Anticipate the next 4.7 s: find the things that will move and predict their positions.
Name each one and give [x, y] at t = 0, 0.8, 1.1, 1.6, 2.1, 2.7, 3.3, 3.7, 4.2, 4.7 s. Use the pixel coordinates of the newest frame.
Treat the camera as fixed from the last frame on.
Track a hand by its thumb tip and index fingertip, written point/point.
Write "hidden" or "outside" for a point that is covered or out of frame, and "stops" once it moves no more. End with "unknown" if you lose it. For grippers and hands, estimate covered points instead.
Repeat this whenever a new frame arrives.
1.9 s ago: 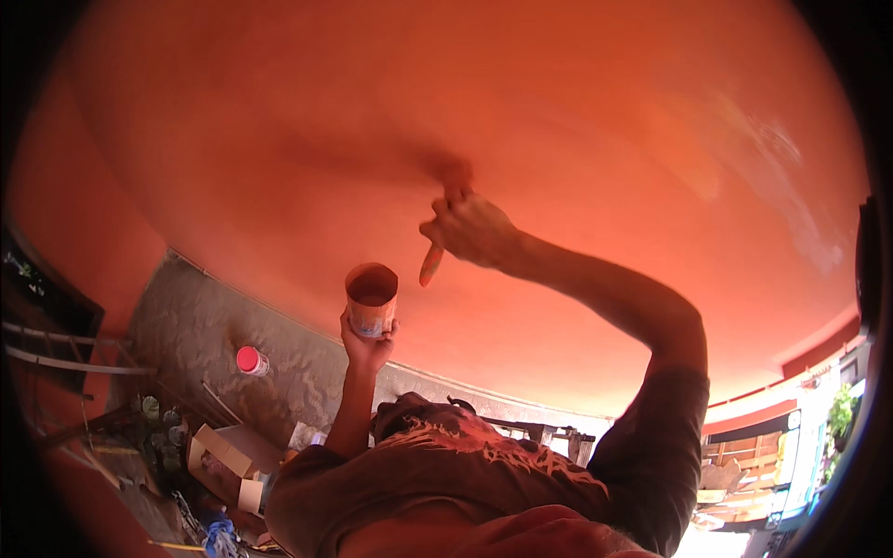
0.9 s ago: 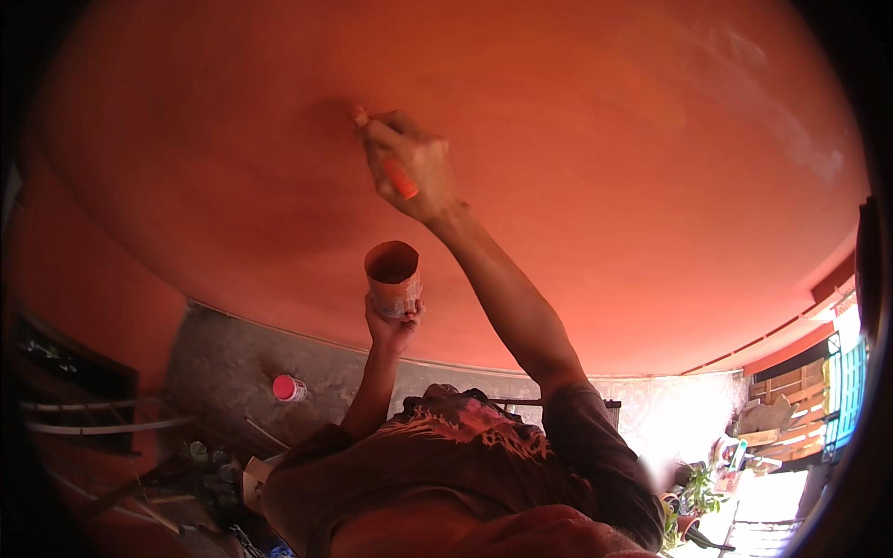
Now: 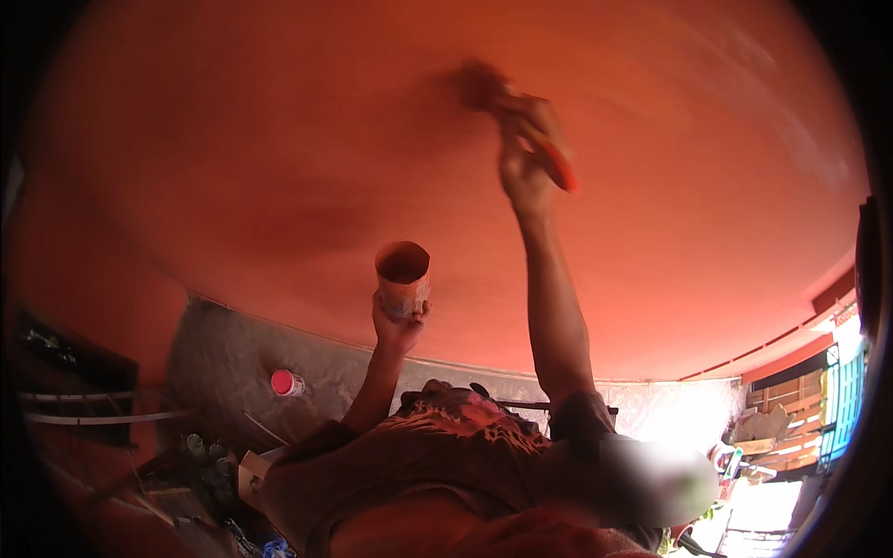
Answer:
paintbrush with orange-tipped handle: [519, 124] [564, 127] [409, 116] [705, 162] [305, 96] [406, 54] [594, 50] [421, 83] [677, 173] [658, 206]
paint-smeared open paint cup: [403, 279] [398, 283] [397, 280] [394, 282] [398, 275] [391, 280] [388, 290] [384, 281] [397, 276] [399, 270]
left hand: [381, 285]/[414, 278] [375, 291]/[407, 280] [377, 289]/[411, 280] [373, 293]/[404, 281] [377, 287]/[412, 275] [369, 293]/[404, 279] [368, 302]/[400, 287] [363, 296]/[399, 282] [375, 286]/[414, 279] [383, 276]/[422, 272]
right hand: [504, 118]/[497, 100] [549, 103]/[536, 98] [406, 127]/[396, 107] [694, 146]/[691, 132] [326, 92]/[306, 79] [395, 68]/[396, 46] [545, 22]/[549, 9] [418, 98]/[409, 83] [668, 160]/[691, 144] [653, 198]/[656, 188]

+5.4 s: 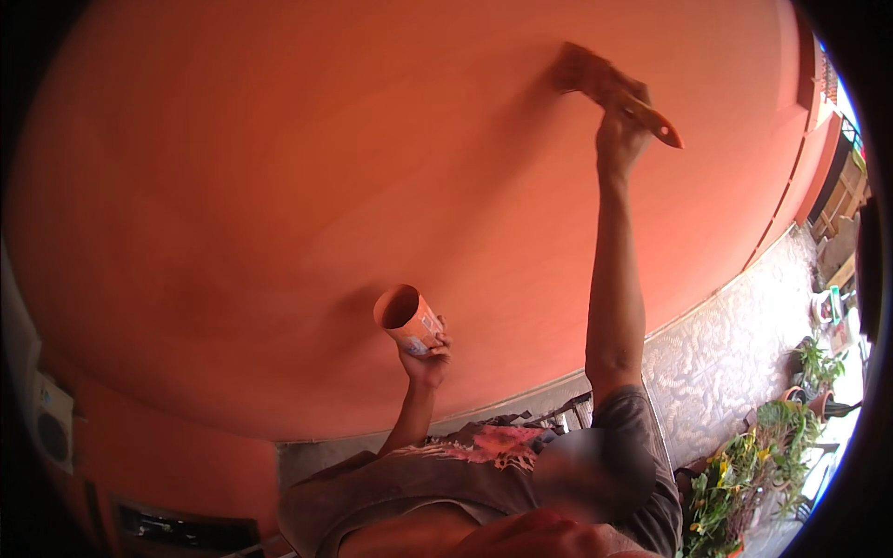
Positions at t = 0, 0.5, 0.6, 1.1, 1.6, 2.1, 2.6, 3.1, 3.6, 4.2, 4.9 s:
paintbrush with orange-tipped handle: [618, 92] [420, 167] [506, 94] [406, 154] [544, 16] outside [441, 140] [463, 251] [466, 289] [457, 305] [455, 287]
paint-smeared open paint cup: [409, 319] [409, 323] [410, 321] [405, 323] [419, 320] [422, 321] [437, 309] [476, 308] [482, 317] stops
left hand: [400, 330]/[432, 313] [402, 334]/[432, 315] [401, 335]/[431, 314] [397, 335]/[425, 314] [400, 331]/[433, 312] [401, 330]/[433, 314] [411, 318]/[443, 304] [445, 307]/[478, 304] [451, 311]/[484, 308] [448, 310]/[478, 298] [440, 311]/[474, 296]
right hand: [611, 90]/[606, 77] [421, 164]/[412, 147] [489, 98]/[487, 89] [423, 146]/[403, 130] [541, 13]/[529, 2] outside [429, 143]/[432, 129] [458, 251]/[465, 237] [462, 299]/[458, 295] [446, 315]/[451, 302] [449, 299]/[451, 288]

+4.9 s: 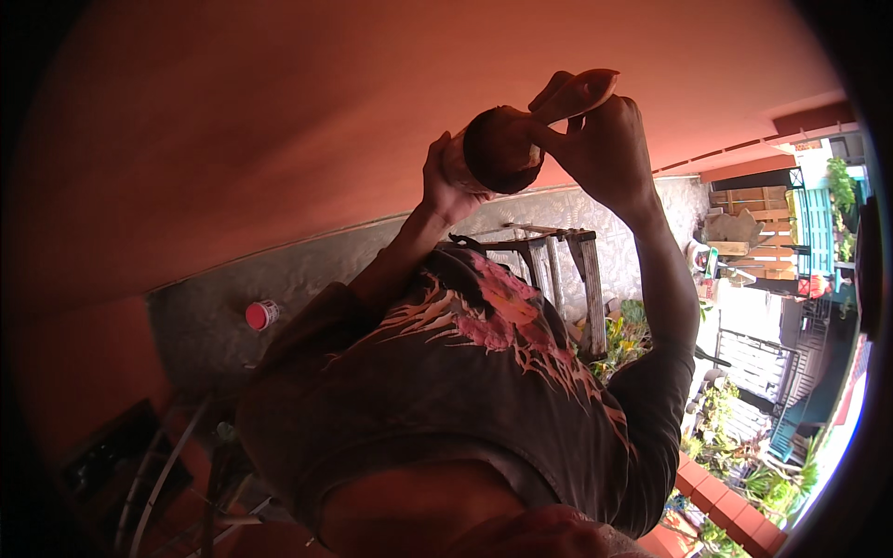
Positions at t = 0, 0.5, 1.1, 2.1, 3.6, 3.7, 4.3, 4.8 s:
paintbrush with orange-tipped handle: [547, 116] [532, 137] [552, 143] [578, 139] [717, 95] [719, 94] [766, 26] [815, 101]
paint-smeared open paint cup: [493, 152] [498, 163] [507, 164] [518, 162] [499, 107] [495, 105] [438, 99] [423, 99]
left hand: [436, 128]/[490, 121] [455, 135]/[499, 139] [457, 137]/[503, 141] [471, 137]/[514, 147] [464, 103]/[516, 108] [461, 101]/[515, 106] [419, 108]/[467, 100] [402, 109]/[450, 98]
right hand: [531, 128]/[536, 114] [532, 128]/[540, 115] [551, 150]/[546, 146] [583, 143]/[582, 145] [726, 114]/[713, 101] [729, 112]/[716, 101] [781, 32]/[763, 7] [818, 92]/[818, 93]

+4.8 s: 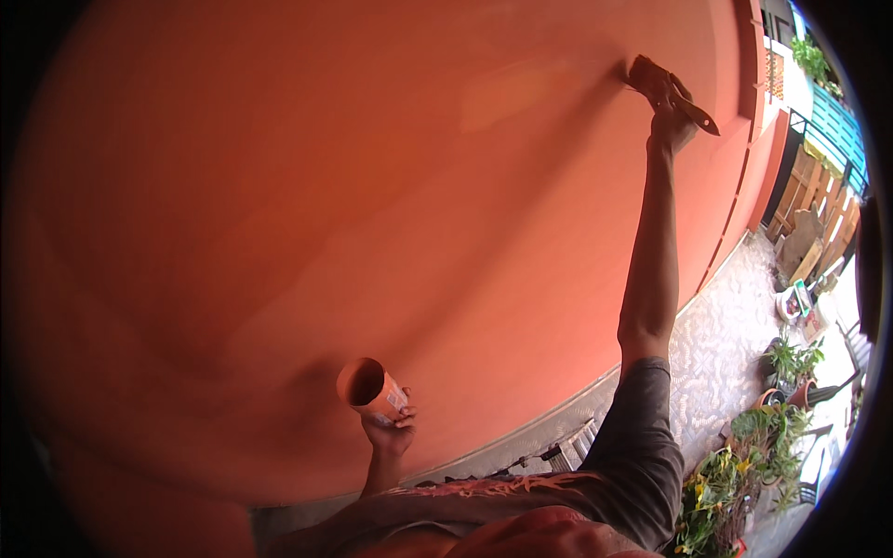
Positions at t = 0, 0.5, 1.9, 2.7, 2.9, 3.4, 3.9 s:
paintbrush with orange-tipped handle: [671, 93] [408, 173] [271, 251] [322, 174] [595, 90] [244, 282] [522, 152]
paint-smeared open paint cup: [374, 391] [388, 374] [415, 362] stops
left hand: [362, 401]/[394, 383] [375, 382]/[411, 368] [400, 366]/[433, 355] [391, 368]/[424, 359] [390, 373]/[423, 363] [390, 369]/[427, 360] [396, 371]/[430, 365]
right hand: [662, 82]/[665, 79] [383, 180]/[376, 170] [285, 237]/[260, 216] [310, 184]/[298, 170] [575, 79]/[581, 72] [244, 280]/[216, 268] [512, 142]/[501, 118]

